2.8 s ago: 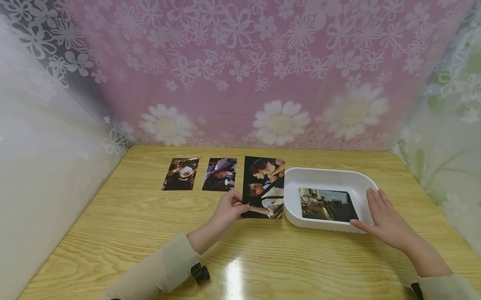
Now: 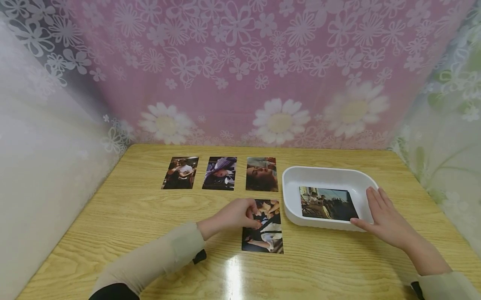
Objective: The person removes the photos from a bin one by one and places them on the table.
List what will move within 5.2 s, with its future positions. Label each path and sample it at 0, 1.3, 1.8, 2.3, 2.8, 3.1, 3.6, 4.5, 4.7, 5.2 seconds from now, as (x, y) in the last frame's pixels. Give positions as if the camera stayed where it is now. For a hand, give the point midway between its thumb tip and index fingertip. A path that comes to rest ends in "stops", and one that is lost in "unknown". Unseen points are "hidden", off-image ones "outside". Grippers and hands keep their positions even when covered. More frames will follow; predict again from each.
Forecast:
photo of an outdoor scene with blue sky: (328, 203) (328, 203) (329, 204) (329, 204) (331, 202) (331, 201) (330, 199) (266, 167) (244, 181) (217, 214)
left hand: (263, 220) (333, 188) (325, 201) (321, 204) (326, 192) (326, 190) (325, 181) (250, 169) (230, 185) (208, 218)

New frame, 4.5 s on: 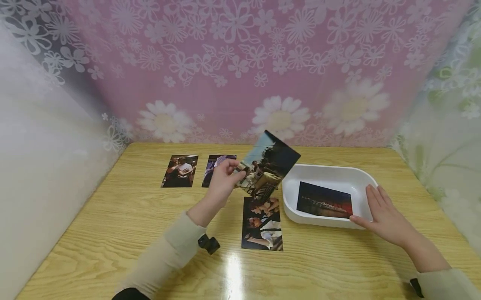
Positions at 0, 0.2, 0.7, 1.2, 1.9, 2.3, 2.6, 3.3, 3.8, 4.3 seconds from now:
photo of an outdoor scene with blue sky: (265, 166) (243, 180) (216, 212) (210, 218) stops
left hand: (249, 167) (230, 184) (208, 217) (202, 227) (217, 210) (278, 184) (311, 180) (323, 200) (318, 204) (320, 204)

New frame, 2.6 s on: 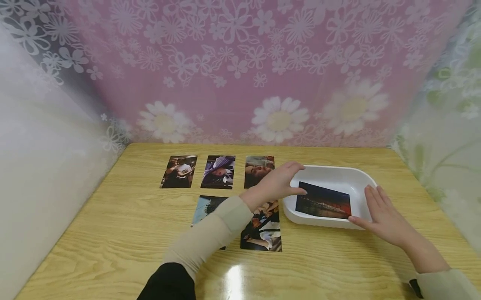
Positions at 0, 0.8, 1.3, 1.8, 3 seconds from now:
dark photo of a ship at sunset: (323, 201) (325, 203) (322, 204) (322, 205) (231, 182)
left hand: (310, 181) (323, 200) (317, 204) (319, 205) (223, 175)

